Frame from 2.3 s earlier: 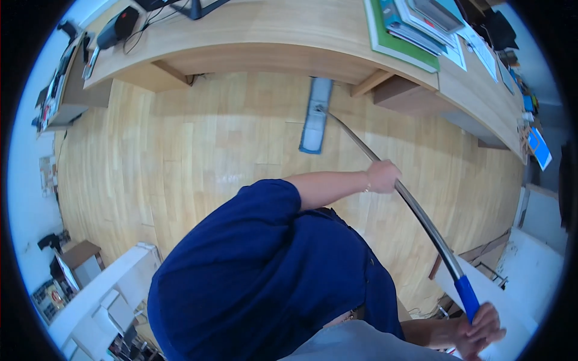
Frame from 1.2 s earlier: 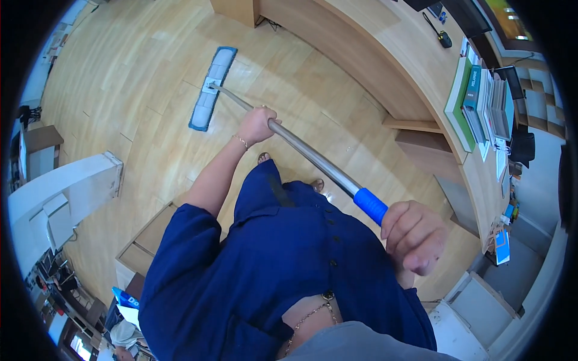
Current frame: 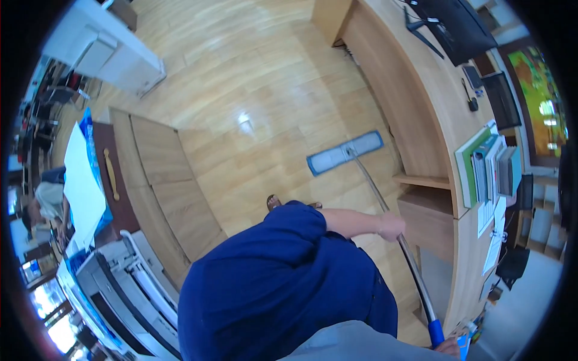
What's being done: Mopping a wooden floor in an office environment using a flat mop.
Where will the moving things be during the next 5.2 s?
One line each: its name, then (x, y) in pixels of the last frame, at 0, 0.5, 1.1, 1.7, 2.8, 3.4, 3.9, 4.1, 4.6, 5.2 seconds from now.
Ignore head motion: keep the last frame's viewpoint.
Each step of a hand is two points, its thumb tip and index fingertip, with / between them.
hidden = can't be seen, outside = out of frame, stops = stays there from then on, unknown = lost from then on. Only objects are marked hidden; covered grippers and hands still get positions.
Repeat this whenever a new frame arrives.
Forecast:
flat mop with metal pole and blue grip: (400, 240) (276, 160) (291, 215) (347, 184) (352, 103) (309, 190) (374, 286) (381, 313) (384, 342) (425, 299)
left hand: (391, 237)/(391, 235) (290, 150)/(284, 154) (287, 193)/(283, 201) (324, 171)/(322, 180) (342, 113)/(342, 112) (298, 167)/(296, 170) (354, 243)/(353, 251) (364, 271)/(363, 279) (368, 309)/(368, 313) (404, 264)/(403, 268)
right hand: outside (402, 273)/(390, 271) (447, 267)/(437, 281) (496, 213)/(490, 223) (457, 160)/(452, 165) (446, 223)/(441, 228) (486, 299)/(482, 303) (487, 321)/(481, 325) (457, 358)/(452, 358) (473, 333)/(469, 336)

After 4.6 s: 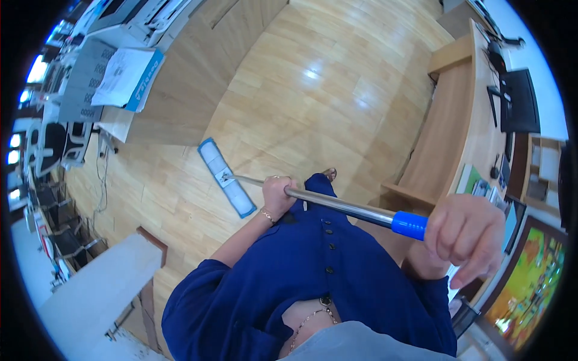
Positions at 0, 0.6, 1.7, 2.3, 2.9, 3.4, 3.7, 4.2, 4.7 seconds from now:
flat mop with metal pole and blue grip: (296, 193) (383, 216) (391, 304) (293, 286) (234, 318) (306, 348) outside outside (217, 344)
left hand: (295, 184)/(288, 191) (366, 192)/(363, 192) (374, 284)/(375, 280) (299, 243)/(295, 244) (240, 274)/(235, 280) (310, 310)/(306, 311) (323, 333)/(322, 333) (295, 348)/(294, 347) (230, 309)/(225, 309)
right hand: (482, 277)/(455, 286) (419, 344)/(413, 345) outside outside outside outside outside outside outside

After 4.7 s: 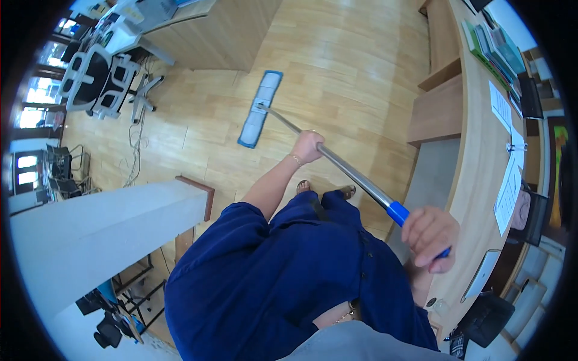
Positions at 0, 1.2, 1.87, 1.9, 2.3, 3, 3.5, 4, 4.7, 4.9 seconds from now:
flat mop with metal pole and blue grip: (326, 152) (382, 264) (322, 194) (327, 195) (370, 243) (335, 282) (211, 275) (181, 301) (291, 343) (316, 354)
left hand: (323, 150)/(317, 150) (322, 248)/(323, 210) (199, 353)/(204, 324) (195, 349)/(203, 320) (275, 351)/(276, 316) outside outside outside outside outside
right hand: (434, 271)/(418, 264) (334, 314)/(337, 304) (300, 183)/(312, 185) (304, 183)/(317, 185) (348, 219)/(355, 229) (348, 237)/(354, 239) (234, 236)/(239, 232) (199, 276)/(199, 273) (287, 306)/(292, 306) (310, 317)/(314, 317)

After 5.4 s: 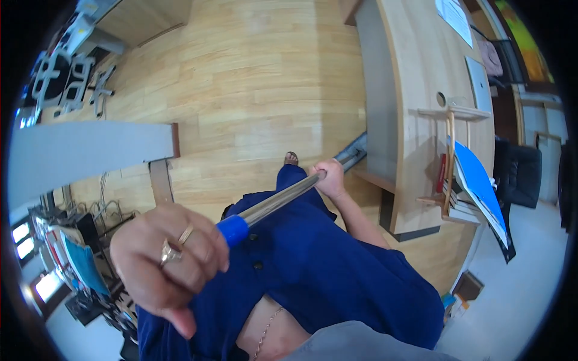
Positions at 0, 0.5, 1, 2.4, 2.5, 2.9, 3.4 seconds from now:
flat mop with metal pole and blue grip: (314, 179) (197, 227) (164, 294) (294, 321) (286, 323) (220, 333) (197, 353)
left hand: (194, 339)/(173, 300) (155, 354)/(149, 342) outside outside outside outside outside
right hand: (309, 169)/(318, 176) (228, 196)/(233, 193) (184, 276)/(183, 272) (298, 275)/(305, 275) (295, 276)/(303, 277) (235, 292)/(240, 291) (204, 333)/(203, 330)

